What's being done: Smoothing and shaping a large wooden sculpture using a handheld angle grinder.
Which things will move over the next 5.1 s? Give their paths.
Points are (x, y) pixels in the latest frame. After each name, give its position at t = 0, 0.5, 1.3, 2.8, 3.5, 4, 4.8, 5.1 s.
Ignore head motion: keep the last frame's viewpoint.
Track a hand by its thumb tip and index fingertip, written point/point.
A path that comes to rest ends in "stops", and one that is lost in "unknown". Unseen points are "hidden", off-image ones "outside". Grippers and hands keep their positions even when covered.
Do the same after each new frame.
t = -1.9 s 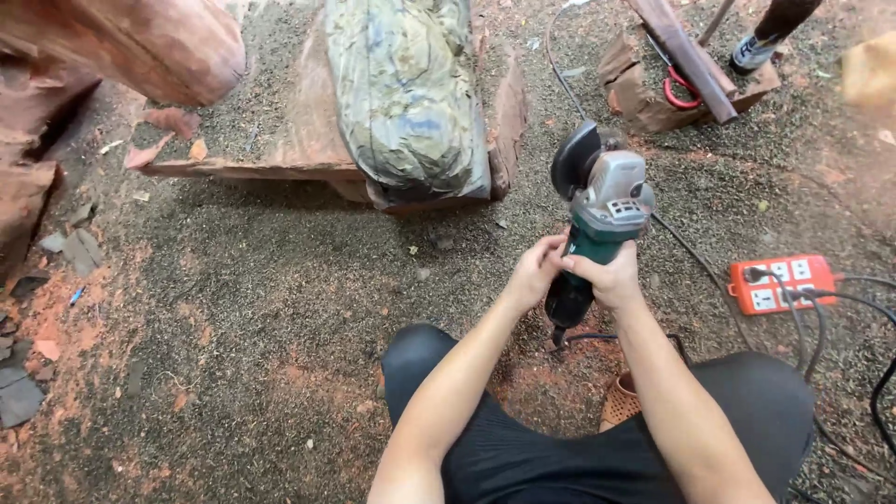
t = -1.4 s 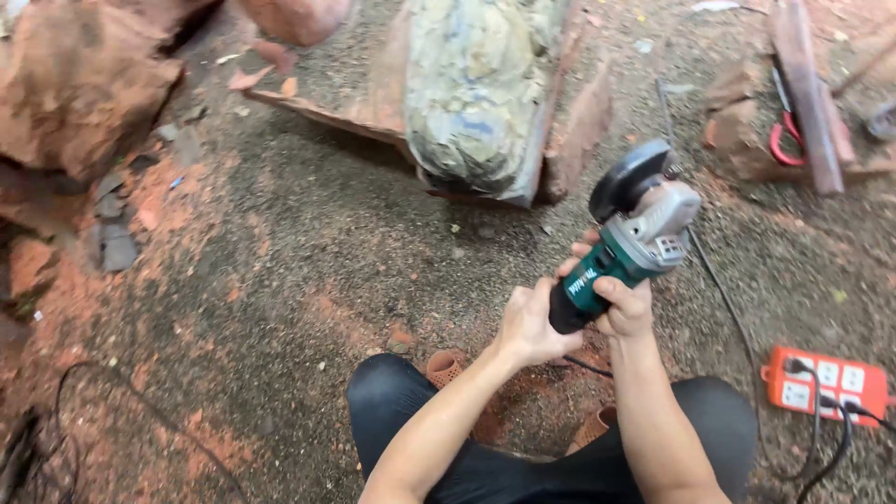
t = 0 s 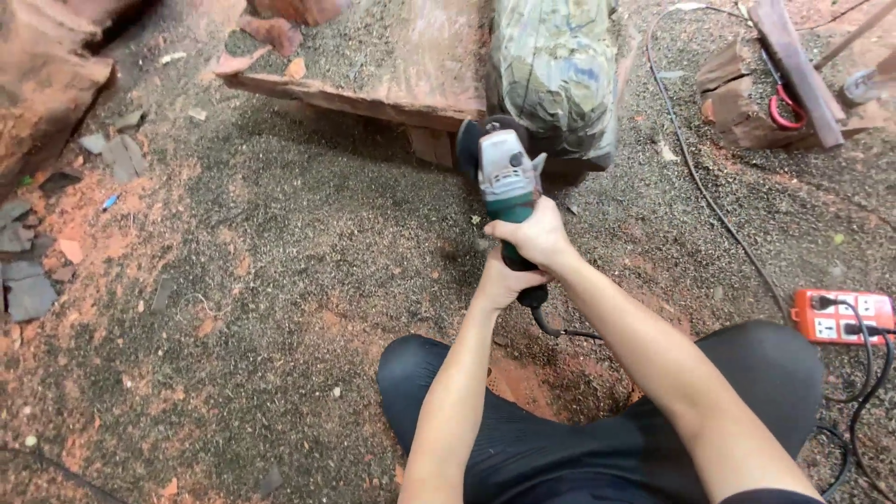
green and silver angle grinder: (510, 202) (518, 198) (535, 193) (532, 201) (534, 204) (537, 204) stops
left hand: (553, 281)/(538, 252) (553, 276)/(536, 247) (570, 272)/(547, 244) (563, 272)/(547, 249) stops
right hand: (480, 229)/(500, 210) (491, 225)/(507, 208) (510, 221)/(523, 202) (508, 234)/(520, 211) (511, 238)/(522, 210) (511, 241)/(520, 210) (521, 236)/(523, 213) (520, 235)/(522, 210)

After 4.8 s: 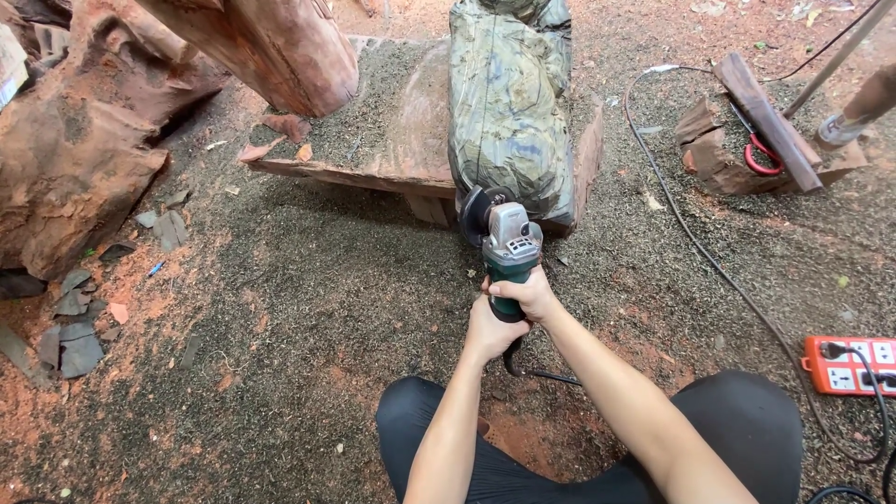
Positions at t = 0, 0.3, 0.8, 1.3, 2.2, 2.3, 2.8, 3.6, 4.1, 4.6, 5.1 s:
green and silver angle grinder: (511, 259) (511, 258) (512, 258) (522, 257) (482, 259) (481, 258) (483, 253) (483, 251) (490, 249) (492, 244) (495, 232)
right hand: (489, 291)/(491, 270) (489, 290)/(491, 266) (492, 292)/(492, 266) (498, 286)/(497, 266) (456, 288)/(475, 269) (456, 288)/(476, 270) (456, 282)/(474, 266) (453, 280)/(472, 269) (460, 281)/(477, 267) (464, 273)/(482, 262) (473, 257)/(484, 251)

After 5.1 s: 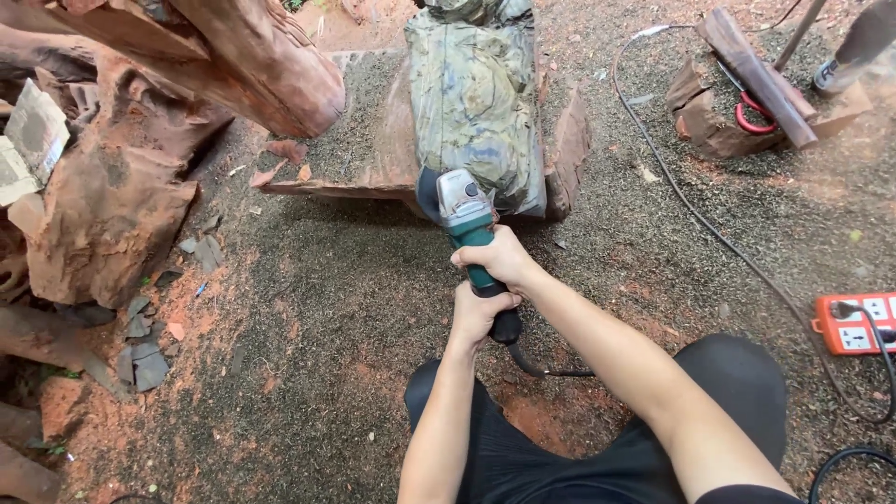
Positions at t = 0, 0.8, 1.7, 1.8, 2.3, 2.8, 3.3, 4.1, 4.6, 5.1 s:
green and silver angle grinder: (470, 234) (469, 225) (483, 238) (486, 238) (494, 237) (543, 257) (484, 280) (484, 261) stops
left hand: (521, 302)/(507, 286) (506, 300)/(493, 284) (519, 306)/(505, 286) (520, 307)/(506, 286) (522, 308)/(507, 284) (535, 325)/(517, 294) (522, 339)/(508, 318) (523, 322)/(506, 304) stops
right hand: (450, 261)/(462, 253) (445, 246)/(456, 242) (463, 269)/(473, 248) (465, 268)/(474, 249) (470, 268)/(476, 249) (533, 283)/(514, 248) (471, 320)/(472, 278) (465, 295)/(473, 264) stops

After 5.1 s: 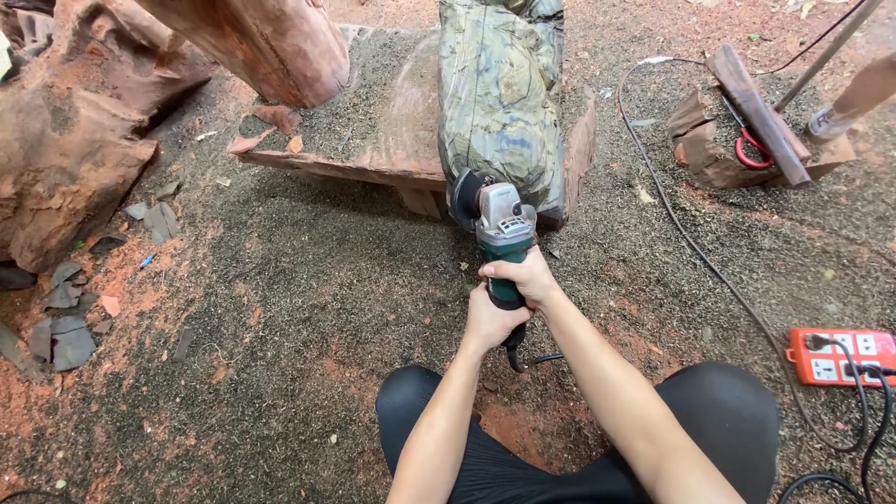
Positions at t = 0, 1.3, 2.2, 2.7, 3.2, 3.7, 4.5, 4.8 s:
green and silver angle grinder: (505, 245) (578, 258) (519, 255) (521, 255) (531, 248) (531, 240) (519, 230) (527, 223)
left hand: (532, 311)/(516, 292) (562, 329)/(542, 299) (550, 317)/(534, 297) (554, 312)/(539, 297) (554, 307)/(536, 289) (553, 307)/(536, 287) (550, 304)/(533, 282) (552, 302)/(537, 277)
right hand: (481, 276)/(490, 247) (564, 291)/(548, 253) (496, 291)/(504, 257) (503, 292)/(508, 262) (508, 284)/(512, 249) (507, 276)/(514, 242) (494, 256)/(507, 246) (502, 246)/(514, 241)

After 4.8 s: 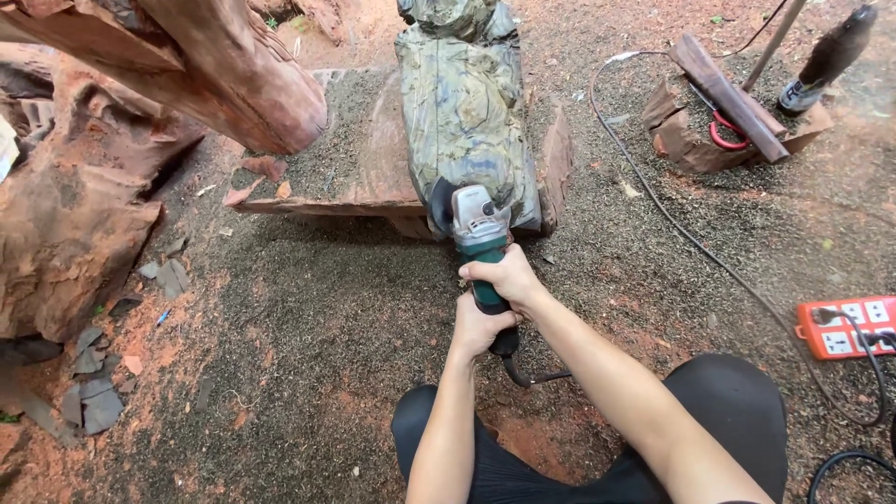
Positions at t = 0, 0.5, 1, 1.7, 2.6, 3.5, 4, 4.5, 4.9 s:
green and silver angle grinder: (482, 248) (490, 249) (485, 261) (520, 271) (470, 288) (467, 289) (467, 290) (470, 289) (476, 288)
left hand: (520, 319)/(504, 296) (520, 323)/(505, 299) (518, 325)/(503, 305) (536, 339)/(520, 313) (517, 344)/(501, 321) (520, 346)/(505, 321) stops
right hand: (458, 275)/(469, 268) (464, 275)/(476, 262) (464, 292)/(476, 265) (489, 303)/(495, 273) (447, 321)/(457, 297) (445, 318)/(456, 301) (446, 319)/(456, 303) (448, 322)/(457, 302) (456, 319)/(465, 296)

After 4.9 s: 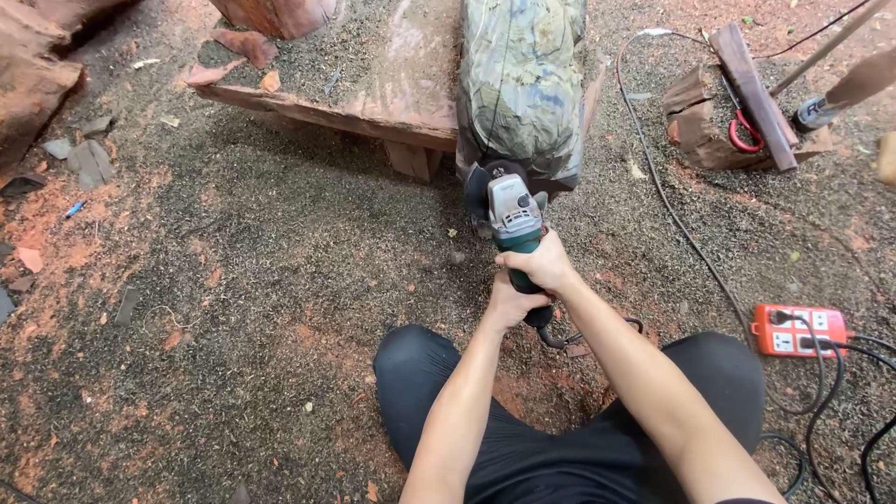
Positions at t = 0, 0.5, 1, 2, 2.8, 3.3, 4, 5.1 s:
green and silver angle grinder: (518, 237) (516, 235) (502, 234) (533, 236) (542, 231) (513, 229) (486, 216) (523, 235)
left hand: (555, 301)/(541, 275) (555, 302)/(542, 275) (550, 301)/(537, 271) (566, 295)/(553, 274) (570, 289)/(550, 268) (551, 293)/(534, 271) (524, 291)/(512, 258) (560, 294)/(543, 270)
right hand: (494, 264)/(507, 242) (493, 262)/(505, 248) (478, 259)/(492, 243) (510, 266)/(520, 237) (521, 263)/(527, 228) (489, 260)/(501, 234) (457, 240)/(475, 228) (504, 257)/(512, 236)

